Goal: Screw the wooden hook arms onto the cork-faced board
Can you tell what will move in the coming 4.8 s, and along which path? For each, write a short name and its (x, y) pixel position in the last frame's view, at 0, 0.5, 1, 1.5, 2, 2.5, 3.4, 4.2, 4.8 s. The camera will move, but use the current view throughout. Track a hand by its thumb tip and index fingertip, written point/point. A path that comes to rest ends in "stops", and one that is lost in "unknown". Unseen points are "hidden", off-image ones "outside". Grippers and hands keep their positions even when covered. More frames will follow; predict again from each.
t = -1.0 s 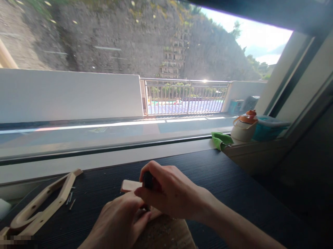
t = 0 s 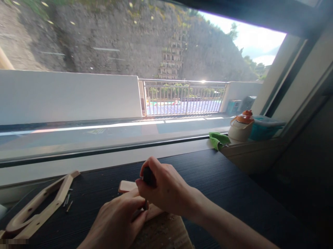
black-handled screwdriver: (149, 178) (145, 183) (140, 189) (140, 184) (149, 178) (142, 184) (139, 186) (140, 189) (142, 183)
right hand: (138, 184)/(141, 176) (140, 191)/(135, 184) (137, 202)/(127, 186) (132, 194)/(134, 180) (141, 184)/(140, 177) (137, 193)/(129, 180) (135, 192)/(130, 177) (138, 201)/(123, 181) (134, 196)/(130, 177)

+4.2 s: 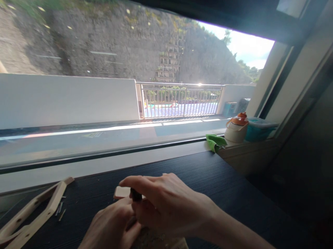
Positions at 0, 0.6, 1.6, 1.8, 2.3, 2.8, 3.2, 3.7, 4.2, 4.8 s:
black-handled screwdriver: (136, 195) (138, 188) (134, 195) (135, 190) (136, 189) (139, 188) (125, 215) (128, 215) (117, 237) hidden
cork-faced board with wooden hook arms: (150, 235) (152, 231) (150, 232) (151, 232) (151, 232) (152, 238) outside (148, 248) outside outside
left hand: (135, 219)/(140, 221) (137, 216)/(141, 221) (136, 219)/(142, 221) (137, 217)/(140, 222) (136, 218)/(140, 222) (142, 216)/(144, 223) (129, 245)/outside outside/(125, 231) outside/(109, 245) outside
right hand: (133, 207)/(118, 187) (130, 203)/(126, 182) (134, 207)/(126, 194) (129, 203)/(131, 188) (130, 204)/(129, 189) (137, 199)/(134, 187) (123, 231)/(121, 218) (122, 233)/(119, 223) (122, 221)/(121, 232) (107, 244)/(112, 245)

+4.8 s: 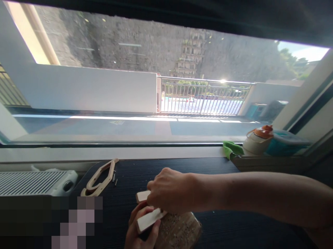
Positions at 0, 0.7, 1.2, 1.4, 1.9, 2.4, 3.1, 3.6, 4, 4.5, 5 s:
right hand: (158, 203)/(160, 205) (160, 202)/(164, 207) (162, 200)/(166, 203) (163, 203)/(165, 208) (168, 199)/(169, 204) (164, 200)/(165, 205) (166, 203)/(165, 206) (166, 198)/(167, 203) (161, 199)/(164, 200) (164, 198)/(166, 200) (166, 197)/(163, 202)

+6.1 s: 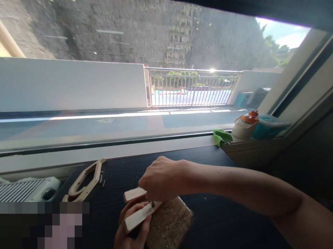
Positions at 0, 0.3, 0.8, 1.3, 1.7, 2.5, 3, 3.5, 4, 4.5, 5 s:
right hand: (150, 193)/(153, 194) (157, 194)/(156, 200) (159, 206)/(163, 209) (152, 199)/(154, 202) (151, 203)/(151, 206) (151, 199)/(155, 196) (152, 191)/(150, 196) (150, 196)/(152, 203) (149, 195)/(151, 194) (147, 194)/(150, 192) (149, 197)/(152, 202)

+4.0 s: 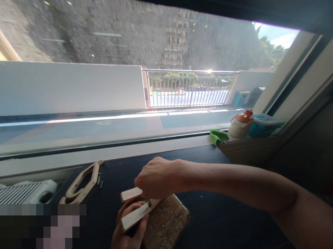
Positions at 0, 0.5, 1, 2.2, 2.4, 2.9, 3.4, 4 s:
right hand: (145, 194)/(147, 193) (143, 193)/(146, 191) (144, 196)/(148, 200) (143, 195)/(146, 191) (147, 195)/(148, 197) (143, 193)/(146, 190) (150, 188)/(150, 191) (146, 193)/(146, 197)

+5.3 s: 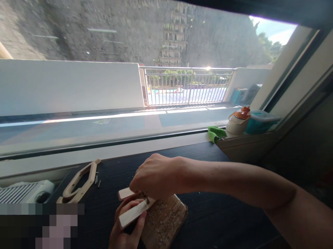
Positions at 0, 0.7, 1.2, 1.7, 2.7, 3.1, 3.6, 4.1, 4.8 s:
black-handled screwdriver: (147, 199) (147, 201) (147, 199) (147, 199) (147, 199) (147, 199) (147, 200) (154, 200) (158, 196)
right hand: (144, 193)/(146, 195) (144, 193)/(144, 197) (140, 192)/(143, 189) (143, 191)/(143, 193) (137, 192)/(141, 189) (146, 192)/(145, 195) (146, 192)/(148, 192) (166, 198)/(166, 204) (171, 210)/(162, 206)

